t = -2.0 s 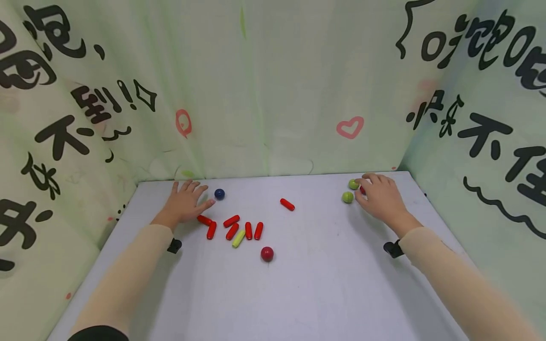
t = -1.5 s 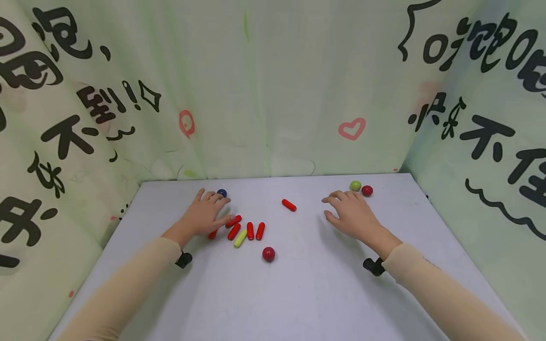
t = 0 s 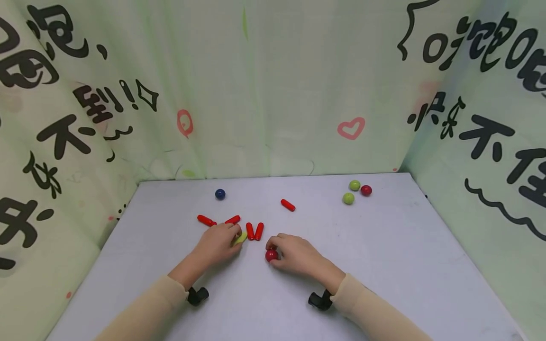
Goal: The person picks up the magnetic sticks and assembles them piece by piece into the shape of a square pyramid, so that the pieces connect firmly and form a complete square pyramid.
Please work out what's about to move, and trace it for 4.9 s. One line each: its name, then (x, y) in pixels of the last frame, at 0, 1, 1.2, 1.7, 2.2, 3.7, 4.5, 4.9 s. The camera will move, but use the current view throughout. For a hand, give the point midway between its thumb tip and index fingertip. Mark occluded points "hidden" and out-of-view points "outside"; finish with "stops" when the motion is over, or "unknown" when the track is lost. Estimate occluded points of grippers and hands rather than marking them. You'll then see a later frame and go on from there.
yellow-green magnetic stick: (241, 239) (263, 252) (268, 253) (276, 254) (278, 253) (287, 253) stops
red magnetic ball: (271, 255) (294, 252) (294, 252) (292, 252) (293, 252) (302, 252) stops
left hand: (248, 240) (270, 252) (275, 252) (282, 252) (284, 252) (247, 213) (231, 194) (235, 196)
right hand: (277, 255) (299, 252) (299, 251) (297, 252) (294, 252) (302, 252) stops

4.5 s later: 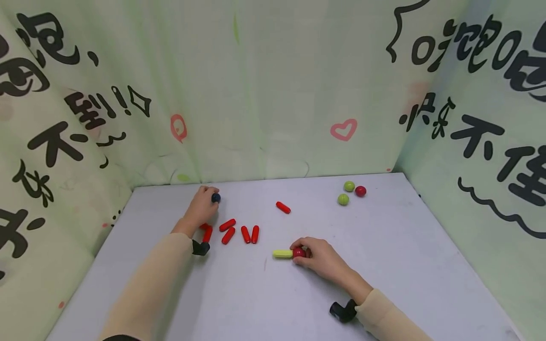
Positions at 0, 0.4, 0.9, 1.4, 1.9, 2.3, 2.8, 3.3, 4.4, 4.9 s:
blue magnetic ball: (216, 198) (219, 200) (233, 203) (256, 209) (264, 218) (267, 226) (271, 237) (273, 246) stops
left hand: (226, 197) (230, 199) (244, 201) (267, 208) (276, 217) (278, 224) (283, 235) (285, 245) (280, 243) (269, 231)

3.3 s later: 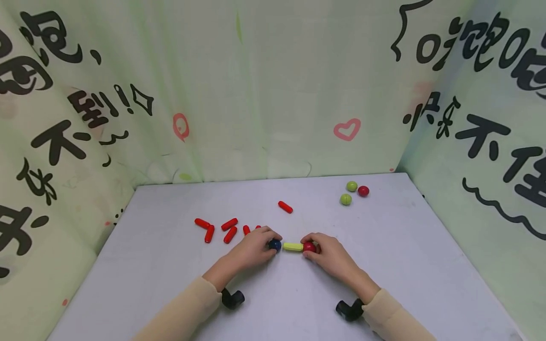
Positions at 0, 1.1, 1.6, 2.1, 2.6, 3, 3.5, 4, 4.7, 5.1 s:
red magnetic ball: (309, 248) (308, 247) (306, 247) (307, 254) (307, 261) (301, 266) (298, 268) stops
blue magnetic ball: (275, 245) (277, 247) (277, 248) (277, 248) (285, 237) (291, 236) stops
red magnetic stick: (258, 227) (258, 227) (258, 227) (257, 231) (262, 237) (266, 237) (270, 238) (274, 236) stops
left hand: (286, 245) (282, 242) (271, 231) (267, 229) (271, 236) (274, 237) (279, 236) (283, 235) (282, 236) (275, 235)
right hand: (309, 247) (306, 246) (298, 245) (296, 245) (300, 241) (303, 235) (301, 238) stops

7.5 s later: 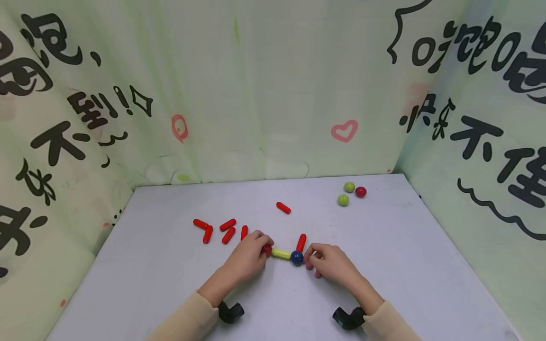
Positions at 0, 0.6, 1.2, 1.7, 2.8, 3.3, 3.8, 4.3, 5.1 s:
red magnetic ball: (267, 250) (265, 241) (270, 237) (270, 234) stops
blue magnetic ball: (297, 258) (297, 255) (283, 264) (275, 261) (277, 264) (276, 262) stops
red magnetic stick: (301, 242) (303, 243) (299, 265) (291, 265) (290, 268) (289, 261) stops
green magnetic ball: (343, 200) (343, 200) (343, 200) (342, 201) (317, 243) (309, 255) (304, 259) stops
left hand: (280, 251) (300, 253) (297, 261) (291, 260) stops
right hand: (314, 258) (329, 239) (352, 216) (348, 201) (321, 242) (312, 255) (305, 259) (301, 262) (301, 212)

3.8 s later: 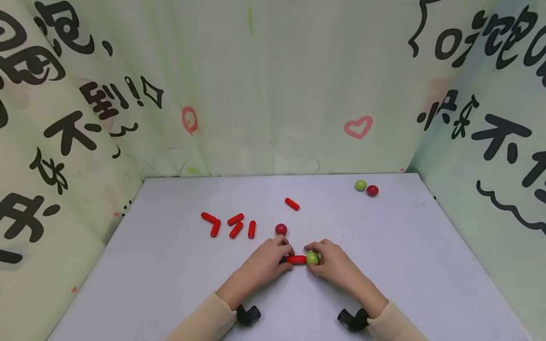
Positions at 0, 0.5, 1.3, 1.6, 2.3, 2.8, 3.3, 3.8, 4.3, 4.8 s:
red magnetic stick: (292, 204) (292, 204) (292, 204) (292, 204) (291, 204) (298, 207) (304, 219) (310, 234) (311, 244) (312, 245)
right hand: (313, 258) (309, 260) (310, 209) (304, 202) (297, 197) (304, 202) (310, 213) (315, 227) (316, 237) (317, 234)

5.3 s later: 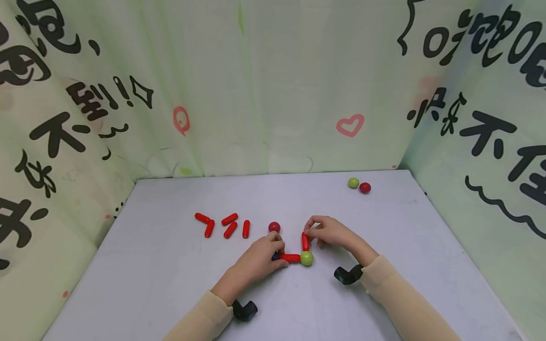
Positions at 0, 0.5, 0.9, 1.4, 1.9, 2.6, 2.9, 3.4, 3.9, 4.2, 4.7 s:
red magnetic ball: (274, 227) (274, 227) (274, 227) (274, 227) (274, 227) (274, 227) (274, 227) (274, 227) (274, 236) (275, 239) (276, 243)
blue magnetic ball: (276, 256) (276, 256) (276, 256) (276, 256) (276, 256) (276, 256) (276, 256) (276, 256) (284, 265) (291, 273) (291, 272)
red magnetic stick: (291, 258) (291, 258) (291, 258) (291, 258) (291, 258) (291, 258) (291, 258) (291, 258) (301, 262) stops
green magnetic ball: (307, 258) (307, 258) (307, 258) (307, 258) (307, 258) (307, 258) (307, 258) (307, 258) (315, 257) (318, 255) hidden
red magnetic ball: (365, 188) (365, 188) (359, 195) (352, 205) (313, 221) (303, 228) stops
left hand: (293, 259) (293, 259) (293, 259) (293, 259) (294, 259) (293, 259) (293, 259) (294, 258) (303, 262) (294, 245) (284, 240)
right hand: (313, 231) (335, 209) (360, 187) (358, 195) (316, 212) (306, 217) (306, 219) (313, 224) (320, 242) (315, 251) (303, 252)

